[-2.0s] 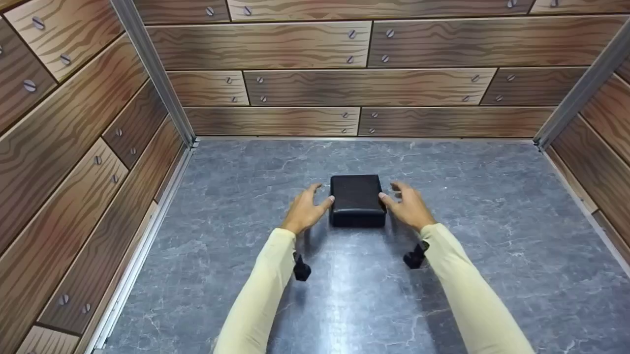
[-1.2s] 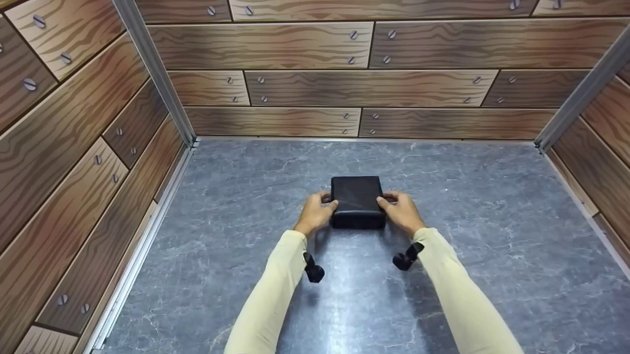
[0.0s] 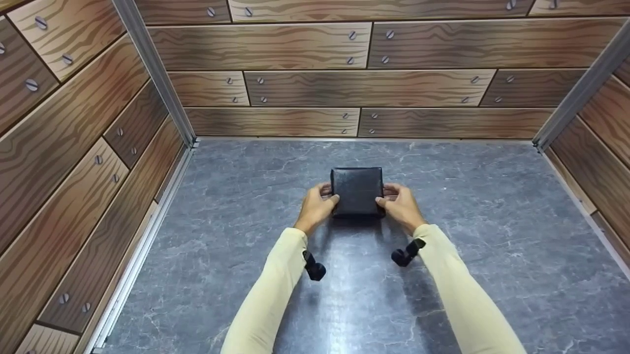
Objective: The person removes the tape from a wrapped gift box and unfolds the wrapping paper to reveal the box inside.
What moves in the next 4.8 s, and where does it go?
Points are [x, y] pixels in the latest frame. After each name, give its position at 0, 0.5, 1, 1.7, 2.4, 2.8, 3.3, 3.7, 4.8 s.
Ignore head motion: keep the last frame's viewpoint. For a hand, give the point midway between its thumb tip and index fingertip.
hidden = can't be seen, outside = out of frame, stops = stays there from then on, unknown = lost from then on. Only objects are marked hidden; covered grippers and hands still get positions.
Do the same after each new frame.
black wrapped gift box: [356, 193] [355, 191] [354, 190] [354, 189] [356, 194] [353, 199] [353, 204] stops
right hand: [386, 197] [387, 195] [391, 194] [390, 190] [390, 188] [387, 198] [384, 211] [384, 216] [390, 211]

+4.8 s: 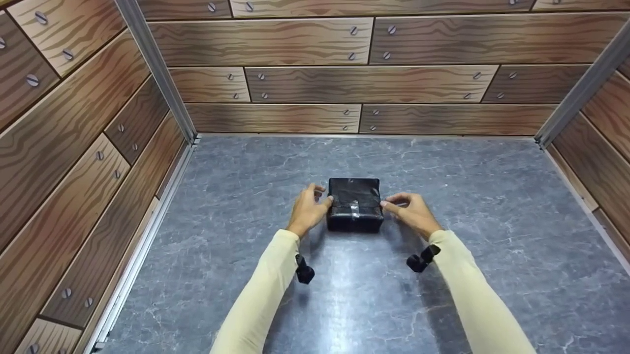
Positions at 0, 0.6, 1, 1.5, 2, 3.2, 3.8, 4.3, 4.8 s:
left hand: [338, 198] [359, 205] stops

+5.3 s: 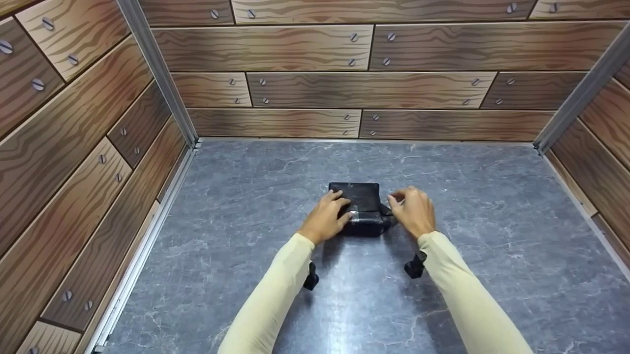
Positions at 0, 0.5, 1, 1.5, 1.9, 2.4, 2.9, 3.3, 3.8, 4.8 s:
right hand: [396, 202] [379, 209] [377, 217] [383, 213] [386, 209] [383, 207] [375, 207] [375, 208] [377, 208] [374, 204]

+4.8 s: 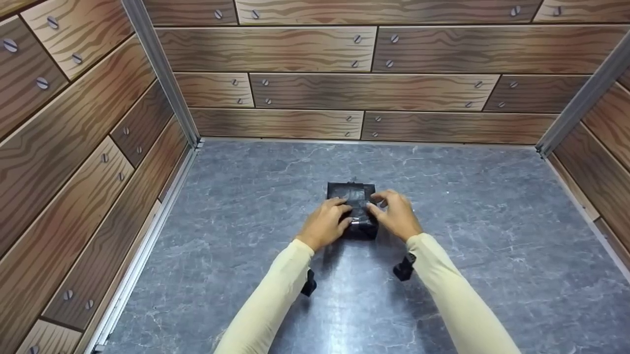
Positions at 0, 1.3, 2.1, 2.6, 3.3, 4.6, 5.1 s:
right hand: [376, 206] [369, 208] [378, 207] [385, 207] [389, 209] [395, 208] [397, 208]

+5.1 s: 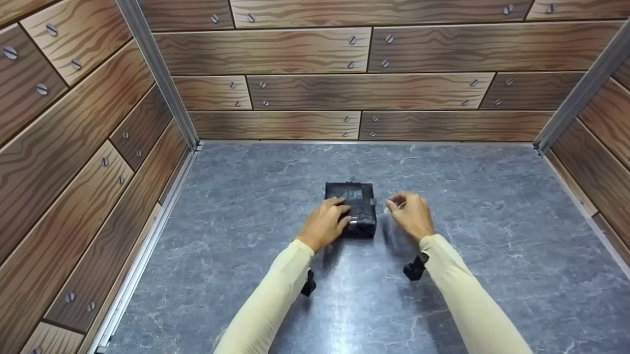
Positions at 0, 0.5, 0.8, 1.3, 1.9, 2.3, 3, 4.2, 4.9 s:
right hand: [395, 206] [381, 221] [382, 220] [384, 219] [383, 212] [378, 211] [377, 212] [381, 207] [377, 202]

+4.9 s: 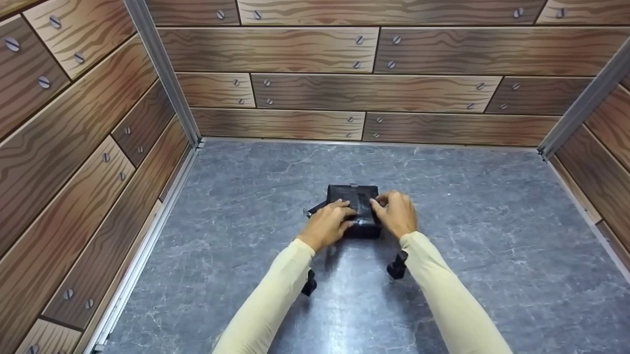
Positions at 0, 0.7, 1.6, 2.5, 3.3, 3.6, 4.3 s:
left hand: [363, 220] [363, 220] [362, 220] [363, 220] [361, 219] [338, 213] [332, 223]
right hand: [380, 205] [384, 206] [398, 206] [398, 203] [390, 219] stops

